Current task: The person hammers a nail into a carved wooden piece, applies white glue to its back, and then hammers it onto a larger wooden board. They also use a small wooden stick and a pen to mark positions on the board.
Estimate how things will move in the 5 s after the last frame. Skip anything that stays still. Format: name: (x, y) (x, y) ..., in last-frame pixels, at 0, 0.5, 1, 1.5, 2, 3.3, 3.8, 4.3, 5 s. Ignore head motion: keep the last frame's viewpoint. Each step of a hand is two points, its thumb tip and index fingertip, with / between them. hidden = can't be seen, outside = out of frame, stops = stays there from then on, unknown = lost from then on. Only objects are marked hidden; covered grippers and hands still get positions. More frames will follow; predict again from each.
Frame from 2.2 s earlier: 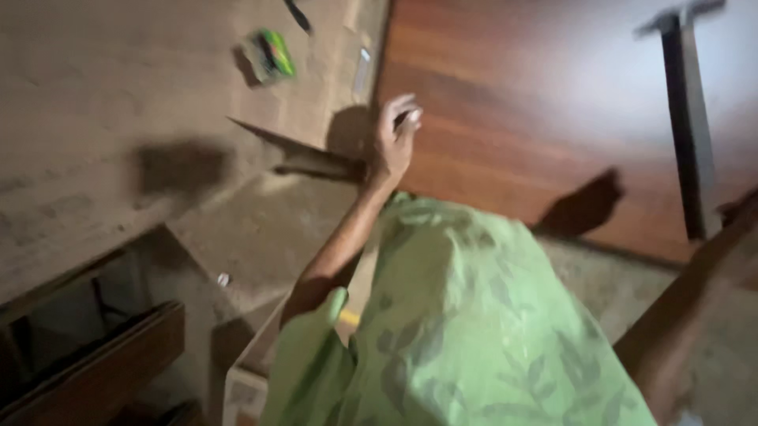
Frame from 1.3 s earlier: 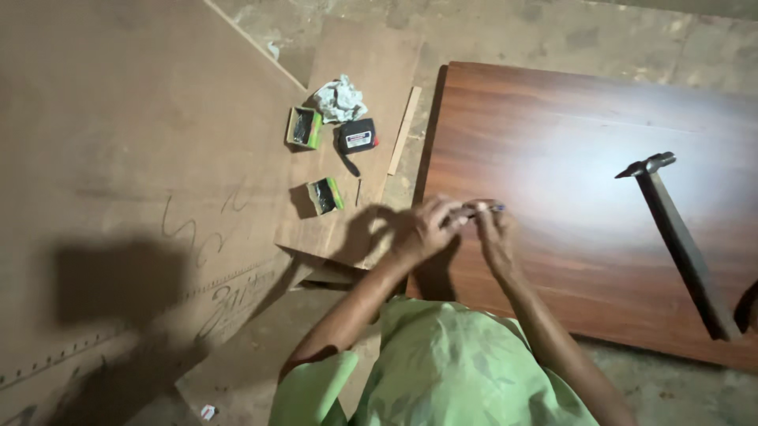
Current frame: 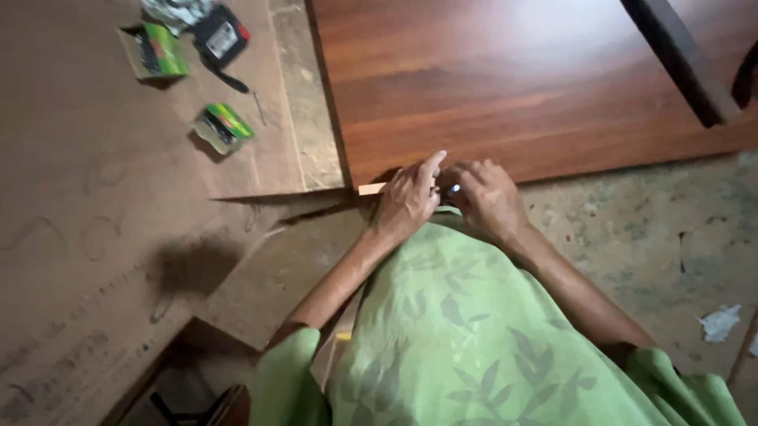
pen with blue end: (454, 189) (437, 171) (419, 172) (457, 176) (501, 189) (469, 185) (459, 183) (461, 187) (466, 186)
small flat wooden stick: (384, 188) (384, 172) (369, 173) (381, 166) (391, 164) (383, 166) (370, 174) (373, 174) (388, 165)
left hand: (432, 189)/(438, 151) (350, 174)/(321, 161) (351, 171)/(324, 163) (348, 170)/(325, 164) (346, 172)/(334, 164) (347, 173)/(328, 169) stops
right hand: (458, 197)/(450, 173) (439, 165)/(431, 156) (427, 168)/(413, 157) (453, 175)/(449, 161) (490, 188)/(486, 185) (456, 175)/(454, 160) stops

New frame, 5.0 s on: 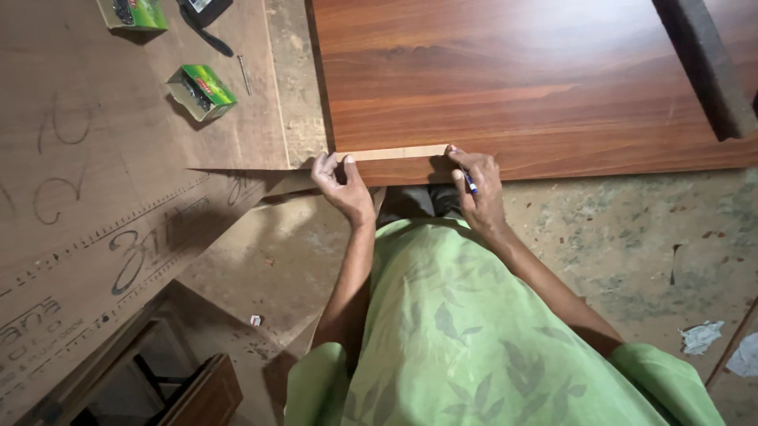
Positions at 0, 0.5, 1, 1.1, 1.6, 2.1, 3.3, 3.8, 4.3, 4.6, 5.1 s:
pen with blue end: (469, 181) (470, 181) (472, 173) (469, 172) (471, 175) (470, 172) outside outside outside outside outside
small flat wooden stick: (392, 153) (394, 154) (393, 155) (394, 154) (396, 156) (395, 154) outside outside outside outside outside
left hand: (348, 159)/(324, 154) (350, 160)/(327, 153) (349, 161)/(329, 155) (350, 160)/(330, 155) (349, 160)/(333, 157) (350, 160)/(336, 158) outside outside outside outside outside
right hand: (454, 171)/(454, 156) (457, 173)/(456, 157) (462, 167)/(463, 161) (460, 167)/(461, 160) (461, 167)/(460, 159) (463, 168)/(462, 161) outside outside outside outside outside

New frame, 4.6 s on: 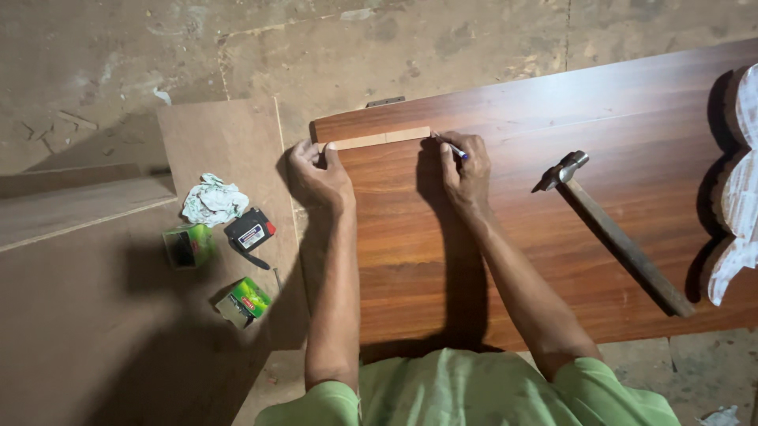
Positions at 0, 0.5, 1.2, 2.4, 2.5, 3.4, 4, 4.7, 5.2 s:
pen with blue end: (451, 147) (447, 146) (453, 148) (553, 240) (585, 264) (636, 256) (668, 280) (685, 272) (714, 288)
small flat wooden stick: (374, 138) (374, 134) (376, 136) (295, 281) stops
carved floral wooden piece: (740, 189) (740, 189) (740, 189) (740, 189) (740, 189) (740, 189) (740, 189) (743, 191) outside
left hand: (331, 145)/(308, 140) (332, 143)/(313, 139) (332, 141)/(316, 141) (258, 225)/(254, 203) (265, 234)/(258, 210) (439, 264)/(444, 254) (600, 277)/(588, 245) (674, 246)/(663, 212) (620, 315)/(641, 266)
right hand: (446, 145)/(446, 137) (441, 143)/(439, 138) (444, 140)/(442, 135) (553, 233)/(551, 223) (581, 248)/(578, 239) (625, 255)/(631, 237) (652, 273)/(652, 259) (666, 259)/(672, 247) (711, 318)/(700, 262)

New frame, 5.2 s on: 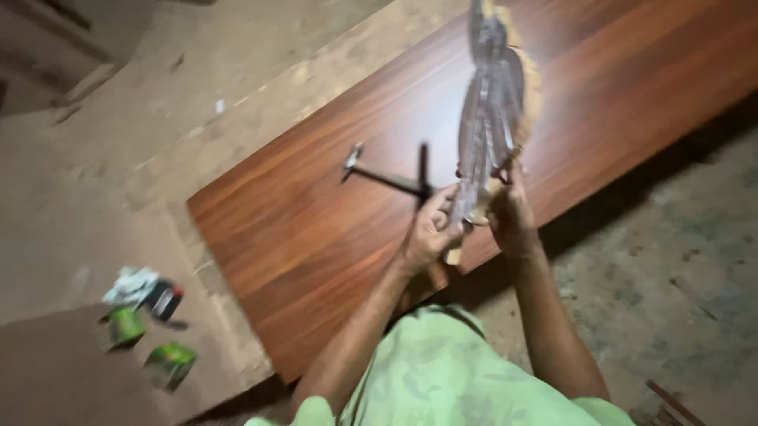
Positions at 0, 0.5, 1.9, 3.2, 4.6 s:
pen with blue end: (530, 168) (515, 162) (515, 162) hidden hidden
carved floral wooden piece: (495, 112) (438, 179) (341, 258) (342, 255) (349, 263)
left hand: (466, 224)/(464, 182) (416, 292)/(418, 246) (314, 213)/(302, 194) (321, 201)/(320, 203) (322, 210)/(318, 213)
right hand: (516, 187)/(502, 156) (405, 287)/(411, 234) (370, 317)/(362, 282) (372, 310)/(376, 289) (415, 343)/(429, 333)

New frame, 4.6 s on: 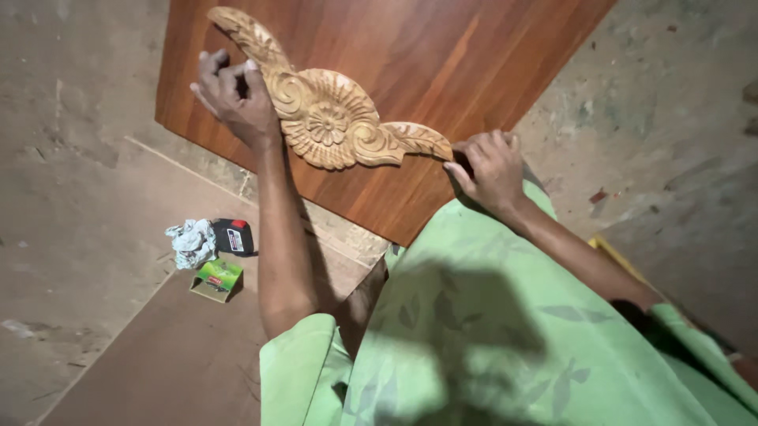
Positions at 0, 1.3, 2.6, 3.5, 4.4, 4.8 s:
small flat wooden stick: hidden hidden (267, 244) (237, 186) (405, 112) (406, 112)
carved floral wooden piece: (326, 116) (294, 123) (235, 133) (235, 133) (220, 48) (223, 48)
left hand: (250, 63)/(248, 70) (232, 67)/(232, 76) (319, 224)/(332, 221) (270, 202)/(245, 191) (237, 73)/(177, 75) (243, 72)/(183, 74)
right hand: (447, 168)/(458, 149) (443, 151)/(449, 138) outside/(476, 1) (357, 109)/(350, 97) (420, 120)/(414, 111) (418, 119)/(414, 106)

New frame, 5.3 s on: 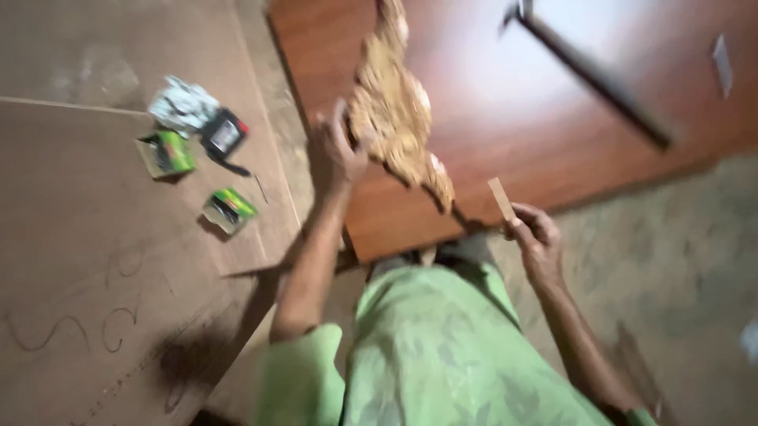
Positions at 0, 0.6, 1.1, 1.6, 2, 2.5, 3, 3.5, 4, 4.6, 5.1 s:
small flat wooden stick: (507, 209) outside outside outside outside (452, 96) (517, 220) (485, 229) (484, 228) (460, 239) (406, 210)
carved floral wooden piece: (391, 109) (383, 108) (395, 107) (394, 109) (394, 113) (389, 105) (417, 96) (426, 94) (424, 98) (413, 96) (413, 96)
left hand: (370, 132)/(340, 102) (367, 130)/(329, 112) (381, 130)/(339, 113) (379, 129)/(339, 113) (379, 130)/(339, 115) (374, 124)/(333, 103) (385, 103)/(355, 80) (392, 99)/(362, 74) (394, 99)/(363, 74) (372, 134)/(346, 112) (357, 224)/(346, 215)
right hand: (513, 220)/(510, 207) outside outside outside outside unknown

